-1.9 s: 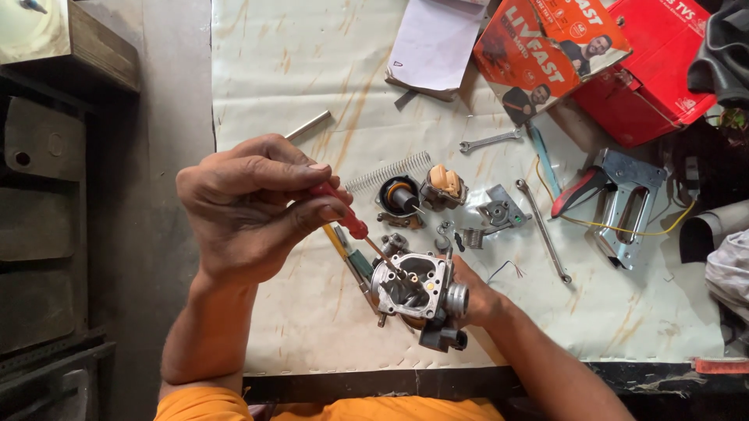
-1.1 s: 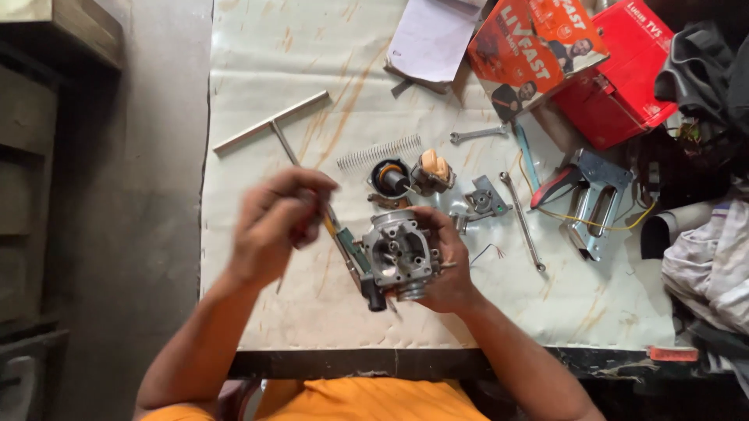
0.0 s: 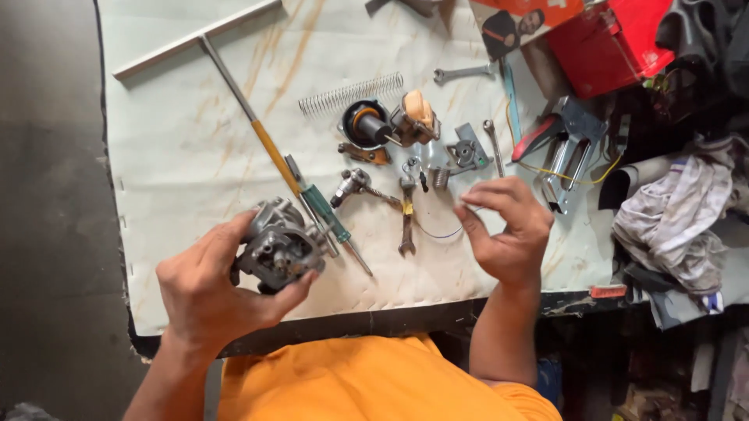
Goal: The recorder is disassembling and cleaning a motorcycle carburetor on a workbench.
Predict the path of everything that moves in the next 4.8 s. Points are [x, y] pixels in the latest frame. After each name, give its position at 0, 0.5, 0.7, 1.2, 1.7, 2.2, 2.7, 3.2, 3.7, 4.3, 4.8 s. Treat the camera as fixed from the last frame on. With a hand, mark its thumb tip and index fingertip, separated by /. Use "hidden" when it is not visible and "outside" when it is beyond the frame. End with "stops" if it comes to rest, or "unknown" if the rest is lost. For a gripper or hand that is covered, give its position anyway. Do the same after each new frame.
grey metal carburetor body: [279, 248] [271, 226] [271, 225] [291, 242] stops
red-handled screwdriver: hidden hidden [220, 234] [260, 189] [260, 189] [260, 189] [260, 189] [260, 189] hidden hidden hidden
thin blue wire with stripped copper ends: [445, 235] [484, 197] [484, 205] [484, 204] [486, 189] [472, 193] [494, 166] [548, 99] [523, 104] [513, 95] [512, 93]
small brass carburetor jet: hidden hidden hidden hidden hidden hidden [430, 180] [493, 160] [502, 203] [497, 191] [500, 190]
left hand: [307, 266]/[262, 214] [300, 256]/[238, 171] [256, 270]/[231, 171] [233, 151]/[266, 131] [371, 155]/[381, 154] [359, 151]/[350, 152] [401, 191]/[414, 174] [452, 174]/[469, 144] [465, 213]/[494, 161] [468, 204]/[493, 150] [470, 202]/[504, 132]
right hand: [451, 207]/[464, 197] [416, 236]/[421, 218] [415, 236]/[420, 228] [432, 225]/[440, 217] [431, 224]/[445, 217] [439, 226]/[450, 220] [486, 181]/[504, 176] [637, 189]/[659, 165] [584, 214]/[624, 187] [555, 190]/[594, 165] [567, 194]/[602, 169]

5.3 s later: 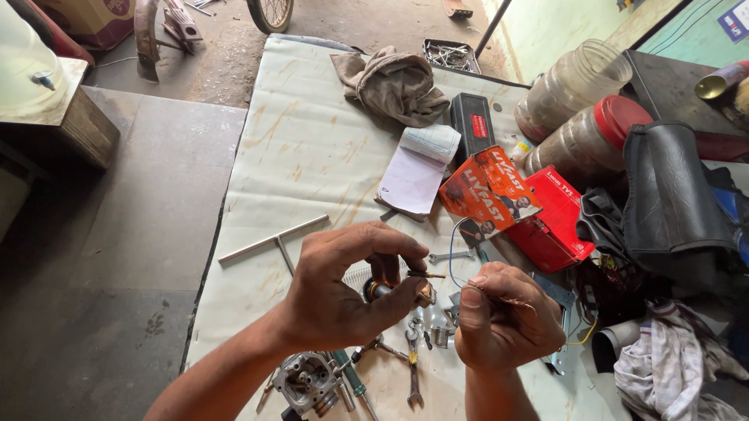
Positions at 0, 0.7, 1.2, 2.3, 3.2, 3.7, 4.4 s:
thin blue wire with stripped copper ends: [451, 254] [452, 255] [438, 249] [445, 247] [437, 243] [429, 242] [435, 288]
left hand: [418, 283]/[422, 254] [418, 283]/[419, 254] [422, 286]/[422, 257] [418, 283]/[425, 263] [420, 285]/[419, 261] [417, 289]/[415, 260] [414, 284]/[406, 255]
right hand: [468, 287]/[485, 278] [472, 287]/[489, 278] [451, 288]/[469, 275] [459, 281]/[465, 271] [453, 277]/[461, 267] [442, 276]/[452, 263] [446, 284]/[453, 266]

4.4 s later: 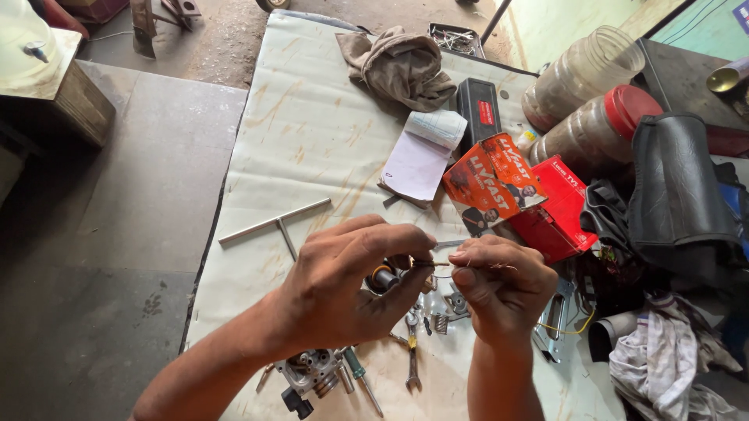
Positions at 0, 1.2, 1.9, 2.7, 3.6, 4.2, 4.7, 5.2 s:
thin blue wire with stripped copper ends: [445, 277] [410, 216] [449, 251] [471, 248] [434, 237] [433, 233] [432, 230] [467, 232]
small brass carburetor jet: [432, 263] [437, 261] [434, 260] [430, 259] [441, 251] [443, 255] [445, 258] [448, 260]
left hand: [426, 272]/[422, 242] [432, 269]/[429, 243] [439, 287]/[446, 273] [429, 271]/[428, 251] [431, 256]/[433, 240] [434, 261]/[438, 245] [436, 260]/[435, 248] [438, 268]/[444, 252]
right hand: [457, 273]/[463, 255] [444, 267]/[455, 255] [456, 274]/[443, 268] [467, 264]/[462, 251] [467, 265]/[473, 262] [463, 265]/[469, 260] [453, 263]/[461, 259] [447, 268]/[460, 255]

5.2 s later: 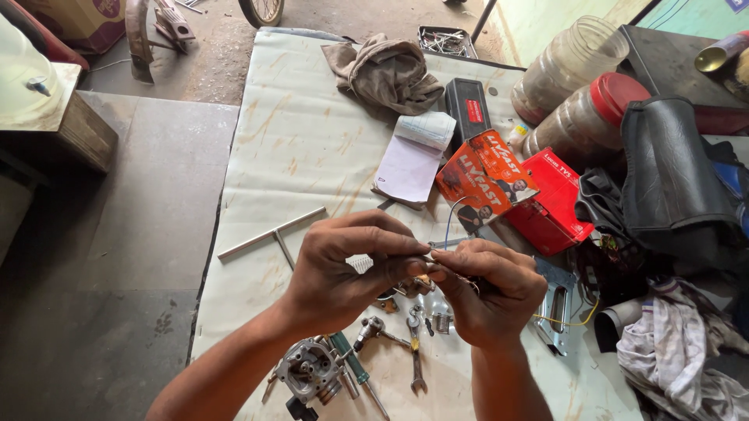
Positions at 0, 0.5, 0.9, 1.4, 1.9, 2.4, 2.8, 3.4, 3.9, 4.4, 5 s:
thin blue wire with stripped copper ends: [447, 230] [444, 229] [434, 231] [409, 226] [409, 226] [409, 228] [430, 234] [442, 230] [440, 228] [471, 232] [484, 229]
small brass carburetor jet: [427, 258] [426, 259] [409, 248] [417, 253] [419, 256] [420, 258] [422, 260] [422, 257] [409, 253] [419, 257] [417, 246]
left hand: [418, 267]/[423, 251] [419, 267]/[428, 251] [400, 249]/[402, 238] [408, 250]/[405, 246] [409, 253]/[409, 249] [412, 255]/[409, 249] [416, 261]/[415, 249] [414, 261]/[423, 247] [397, 247]/[394, 253] [406, 254]/[406, 257] [400, 248]/[407, 244]
right hand: [430, 267]/[442, 254] [426, 268]/[440, 251] [432, 264]/[446, 251] [439, 271]/[443, 268] [433, 269]/[440, 265] [431, 267]/[438, 264] [427, 268]/[436, 258] [427, 264]/[439, 250] [425, 264]/[439, 250] [437, 250]/[454, 240] [438, 249]/[452, 242]

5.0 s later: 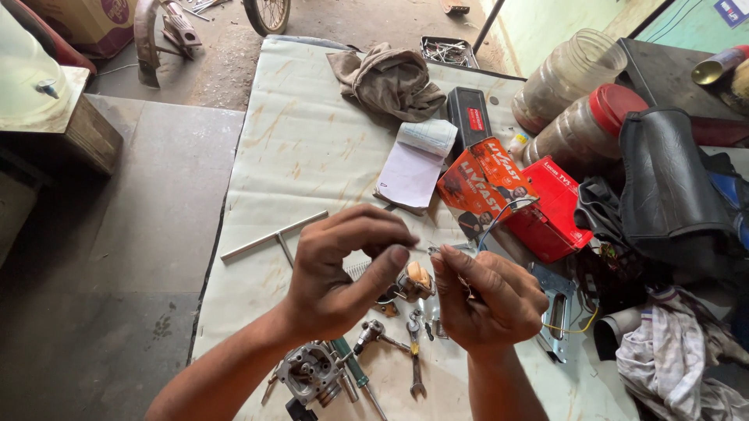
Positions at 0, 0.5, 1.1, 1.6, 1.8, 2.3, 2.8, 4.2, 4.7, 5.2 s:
thin blue wire with stripped copper ends: [485, 234] [440, 237] [440, 281] [417, 259] [417, 257] [403, 268] [426, 294] [448, 260] [443, 261] [489, 239]
small brass carburetor jet: [419, 249] [413, 271] [405, 289] [401, 294] [400, 294] [401, 296] hidden hidden [386, 245] [387, 233]
left hand: [403, 251]/[409, 248] [408, 275]/[406, 244] [398, 275]/[400, 277] [400, 279]/[401, 284] [398, 280]/[398, 285] [398, 280]/[408, 273] [390, 305]/[397, 288] [315, 190]/[312, 157] [379, 234]/[365, 181] [388, 245]/[371, 207]
right hand: [439, 253]/[453, 246] [418, 268]/[424, 257] [428, 295]/[425, 287] [412, 308]/[412, 299] [411, 320]/[412, 305] [424, 305]/[415, 305] [411, 299]/[410, 291] [433, 273]/[439, 272] [428, 269]/[441, 275] [442, 262]/[455, 260]

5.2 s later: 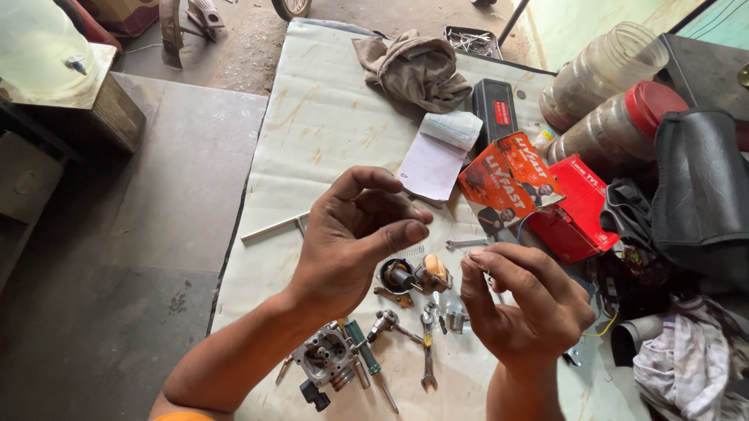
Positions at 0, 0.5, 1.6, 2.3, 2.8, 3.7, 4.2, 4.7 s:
small brass carburetor jet: [412, 219] [413, 208] [420, 270] stops
left hand: [414, 230]/[399, 190] [414, 215]/[410, 202] [406, 266]/[405, 255] [405, 265]/[417, 251] [407, 260]/[420, 248] stops
right hand: [468, 251]/[482, 250] [497, 250]/[510, 242] [481, 269]/[496, 264] [462, 262]/[475, 260] [460, 266]/[471, 266] [456, 263]/[470, 262] [454, 265]/[462, 262] [462, 262]/[478, 264]

